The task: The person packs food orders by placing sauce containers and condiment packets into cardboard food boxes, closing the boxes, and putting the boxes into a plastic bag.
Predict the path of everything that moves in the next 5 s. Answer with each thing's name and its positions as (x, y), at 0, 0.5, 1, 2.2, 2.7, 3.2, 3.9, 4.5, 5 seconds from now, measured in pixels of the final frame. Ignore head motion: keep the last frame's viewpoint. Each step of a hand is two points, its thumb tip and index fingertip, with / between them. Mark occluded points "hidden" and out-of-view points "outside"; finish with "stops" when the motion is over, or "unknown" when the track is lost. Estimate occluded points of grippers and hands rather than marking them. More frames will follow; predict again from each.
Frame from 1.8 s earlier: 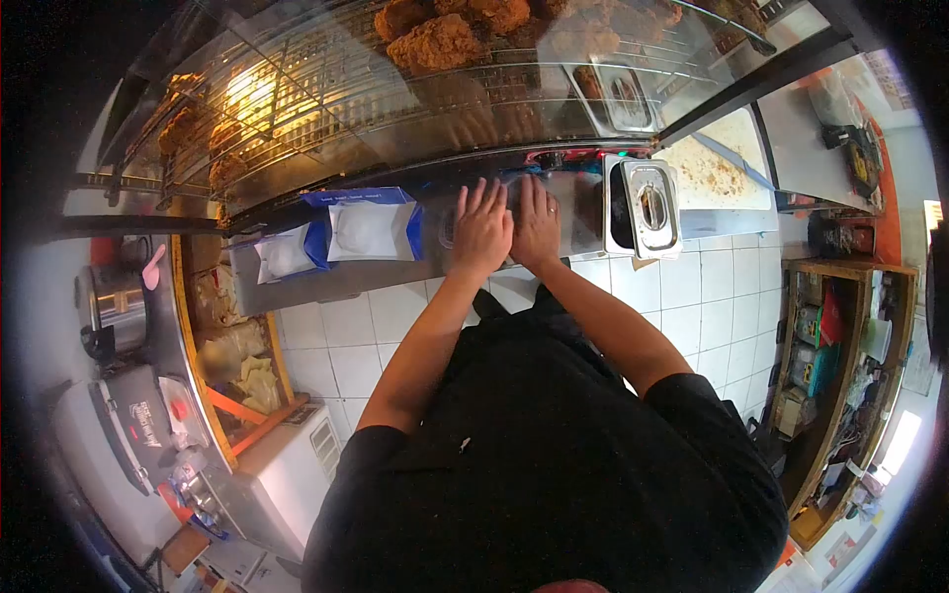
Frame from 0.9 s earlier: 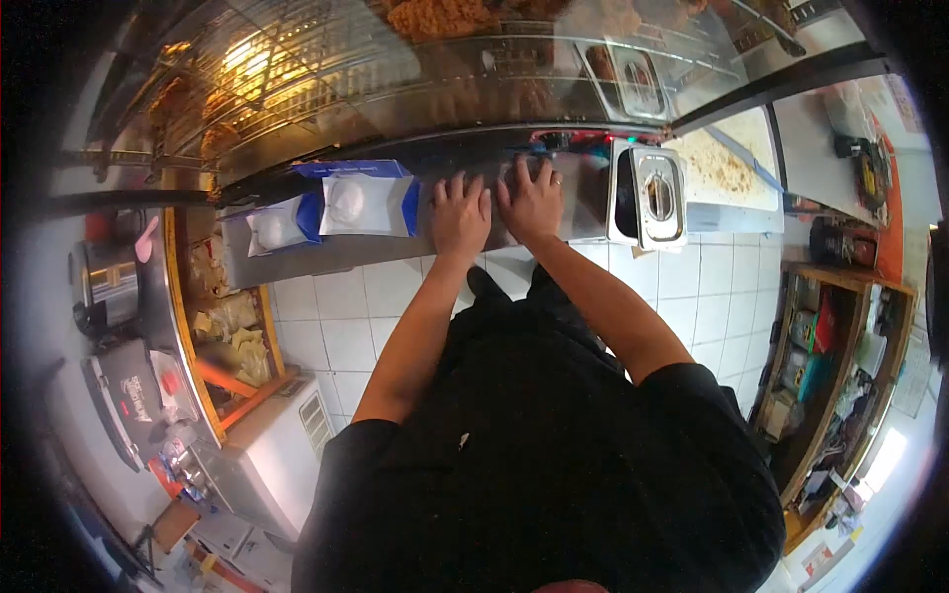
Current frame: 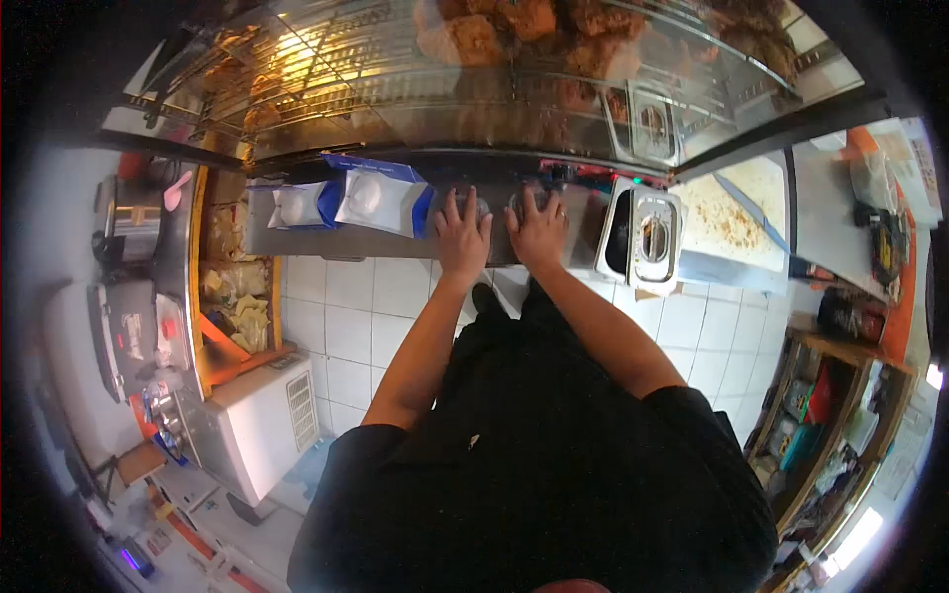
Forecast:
blue cardboard food box: (301, 205) (301, 205) (301, 205) (310, 202) (313, 205) (315, 196) (333, 201) (369, 235) (454, 298)
blue cardboard food box: (383, 199) (383, 199) (383, 199) (383, 199) (383, 199) (383, 199) (404, 197) (431, 257) (588, 377)
clear lidded sauce container: (463, 212) (426, 246) (302, 204) hidden hidden (325, 204) (344, 210) (381, 245) (480, 329)
clear lidded sauce container: (532, 206) (499, 212) (395, 193) (418, 208) (418, 208) (418, 208) (418, 208) (440, 277) (596, 406)
white paper order receipt: hidden hidden hidden hidden hidden hidden (467, 224) (467, 315) (563, 406)
left hand: (489, 220)/(468, 190) (446, 251)/(408, 227) (311, 201)/(279, 199) (313, 204)/(296, 198) (281, 221)/(279, 211) (281, 209)/(277, 207) (292, 224)/(302, 215) (326, 240)/(333, 229) (415, 320)/(433, 287)
right hand: (508, 216)/(532, 187) (483, 224)/(514, 197) (378, 206)/(416, 184) (330, 221)/(340, 217) (495, 210)/(505, 205) unknown

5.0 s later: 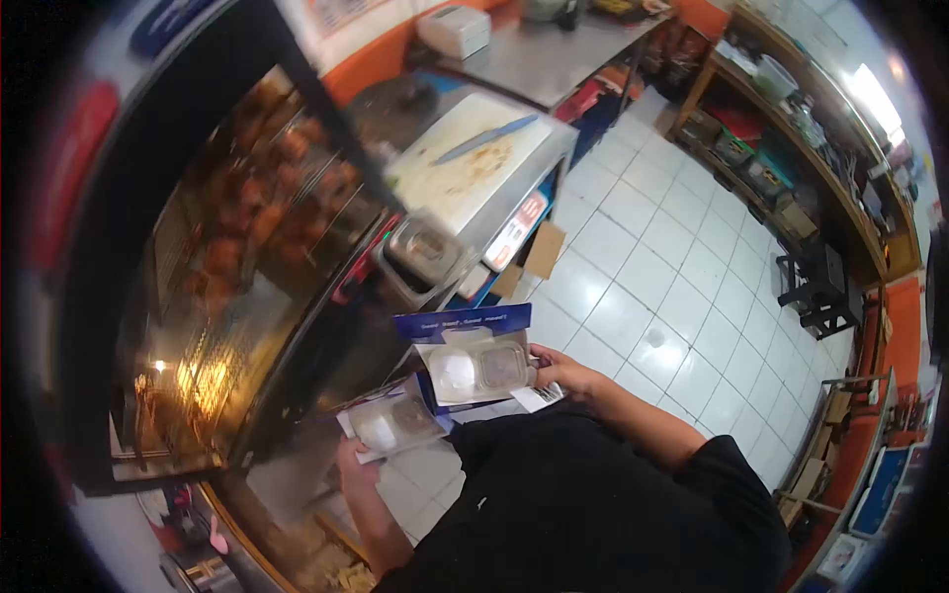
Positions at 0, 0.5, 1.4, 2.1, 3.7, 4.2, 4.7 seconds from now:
blue cardboard food box: (391, 420) (553, 214) (553, 73) (576, 40) stops
blue cardboard food box: (474, 360) (686, 177) (598, 51) (578, 32) stops
clear lidded sauce container: (411, 417) (575, 217) (565, 75) (579, 42) stops
clear lidded sauce container: (501, 368) (701, 192) (611, 52) (584, 32) stops
white paper order receipt: (538, 396) (709, 240) (630, 61) (603, 37) stops
left hand: (365, 450)/(360, 424) (543, 234)/(540, 217) (553, 70)/(545, 71) (595, 35)/(593, 35) unknown
right hand: (540, 387)/(512, 351) (718, 228)/(694, 203) (626, 54)/(616, 56) (606, 33)/(603, 32) unknown

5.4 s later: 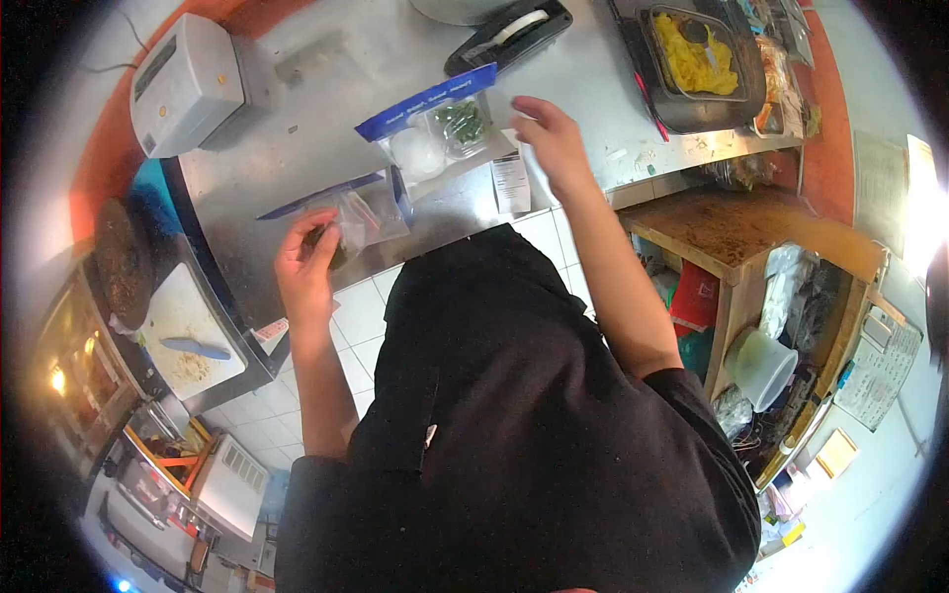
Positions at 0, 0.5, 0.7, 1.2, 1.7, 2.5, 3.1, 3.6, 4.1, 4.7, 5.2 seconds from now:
orange sauce packet: hidden hidden hidden hidden (773, 68) (797, 78) (678, 137) (440, 163) (432, 143) stops
orange sauce packet: hidden hidden hidden hidden hidden (798, 80) (679, 164) (416, 245) (339, 219) stops
red pen: (651, 108) (651, 108) (651, 108) (651, 108) (651, 108) (651, 108) (651, 108) (651, 108) (651, 109) (603, 138) (567, 190)
left hand: (338, 233)/(337, 218) (354, 225)/(348, 210) (367, 218)/(359, 203) (568, 166)/(554, 146) (649, 195)/(628, 194) (701, 140)/(699, 120) (709, 164)/(698, 158) (411, 252)/(402, 239) (400, 222)/(374, 205) (503, 211)/(504, 189) (504, 210)/(503, 180)
right hand: (514, 123)/(517, 107) (622, 186)/(617, 176) (692, 162)/(685, 152) (804, 117)/(803, 112) (783, 74)/(783, 78) (811, 81)/(810, 78) (725, 158)/(721, 141) (466, 163)/(456, 153) (670, 142)/(680, 141) (605, 175)/(601, 147) (574, 185)/(567, 174)

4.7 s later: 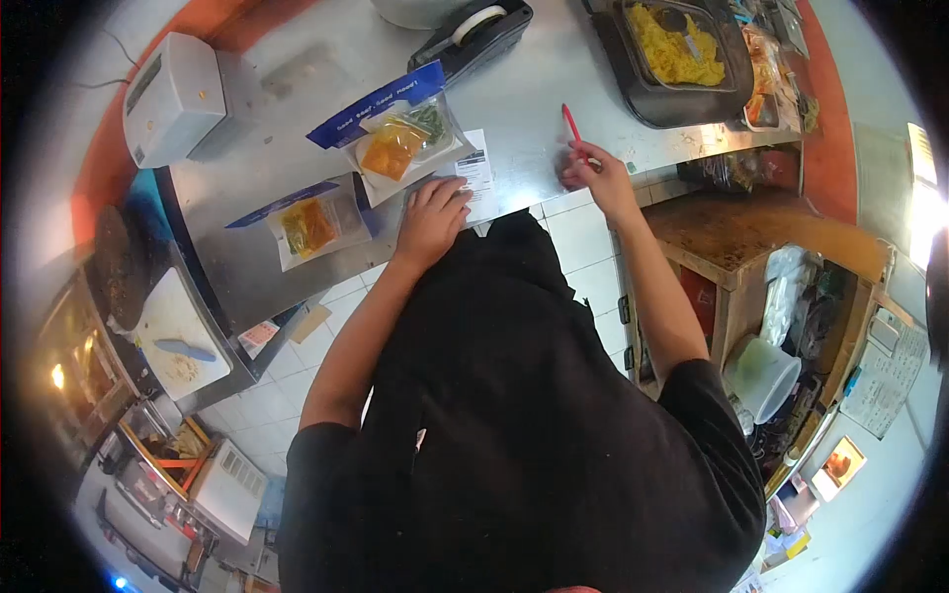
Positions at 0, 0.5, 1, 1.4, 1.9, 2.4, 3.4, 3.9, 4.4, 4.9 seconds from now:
blue cardboard food box: (314, 222) (314, 222) (314, 222) (314, 222) (314, 222) (314, 222) (314, 222) (314, 222) (298, 221) (258, 225)
clear packet of green condiment: (294, 233) (294, 233) (294, 233) (294, 233) (294, 233) (294, 233) (294, 233) (294, 233) (278, 240) (261, 249)
orange sauce packet: (308, 225) (308, 225) (308, 225) (308, 225) (308, 225) (308, 225) (308, 225) (308, 225) (308, 225) (281, 231)
red pen: (575, 135) (531, 190) (514, 215) (518, 213) (531, 170) (497, 160) (508, 161) stops
left hand: (466, 215)/(467, 192) (468, 213)/(466, 183) (468, 213)/(462, 176) (469, 214)/(461, 174) (470, 214)/(461, 177) (436, 226)/(431, 193) (328, 284)/(336, 281) (273, 245)/(246, 235) (278, 208)/(253, 203) (223, 243)/(187, 221)
right hand: (576, 173)/(571, 144) (536, 184)/(528, 173) (498, 212)/(491, 199) (498, 211)/(495, 201) (514, 178)/(519, 182) (490, 177)/(500, 176) (560, 224)/(553, 223) (412, 231)/(416, 217) (334, 220)/(353, 191) (279, 198)/(293, 156)

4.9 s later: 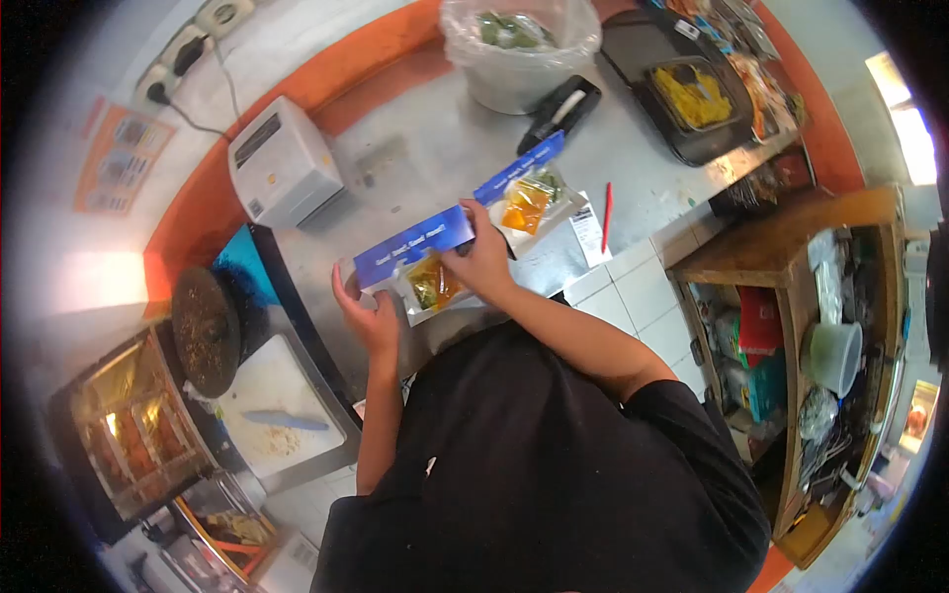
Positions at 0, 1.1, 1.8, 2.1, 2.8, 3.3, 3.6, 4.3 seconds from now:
blue cardboard food box: (421, 270) (447, 315) (473, 301) (480, 299) (414, 285) (407, 286) (407, 287) (444, 275)
blue cardboard food box: (529, 196) (529, 196) (529, 196) (529, 196) (548, 190) (532, 142) stops
black tape dispenser: (560, 114) (560, 114) (560, 114) (560, 114) (560, 114) (560, 114) (564, 117) (603, 101)
left hand: (380, 287)/(340, 264) (417, 352)/(415, 346) (475, 324)/(446, 286) (488, 317)/(475, 295) (392, 300)/(409, 278) (388, 303)/(399, 284) (390, 306)/(400, 286) (432, 298)/(437, 279)
right hand: (446, 243)/(460, 207) (490, 323)/(472, 289) (508, 295)/(526, 271) (487, 314)/(493, 292) (547, 222)/(573, 203) (567, 154)/(574, 135) (534, 163)/(550, 138) (633, 105)/(634, 101)

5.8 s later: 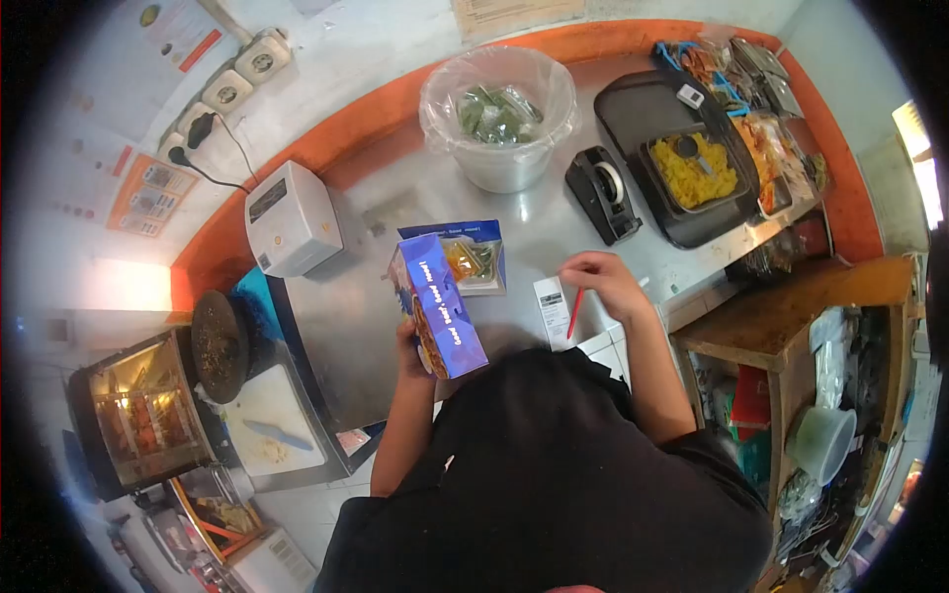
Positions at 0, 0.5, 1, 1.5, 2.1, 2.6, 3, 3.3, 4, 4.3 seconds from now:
blue cardboard food box: (439, 305) (448, 333) (402, 329) (379, 325) stops
blue cardboard food box: (469, 256) (469, 256) (469, 256) (440, 259) (448, 266) (457, 289) (471, 276) (479, 280) (467, 302) (465, 305)
left hand: (406, 319)/(434, 296) (421, 336)/(461, 311) (384, 343)/(402, 323) (418, 278)/(374, 259) (409, 285)/(403, 254) (442, 340)/(447, 299) (480, 314)/(457, 264) (479, 295)/(458, 290) (437, 316)/(457, 302) (434, 321)/(453, 307)
right hand: (565, 277)/(563, 271) (462, 327)/(480, 313) (503, 270)/(518, 253) (468, 235)/(499, 198) (510, 252)/(500, 220) (519, 315)/(499, 274) (516, 283)/(515, 258) (496, 302)/(499, 289) (628, 203)/(646, 195) (644, 232)/(647, 226)

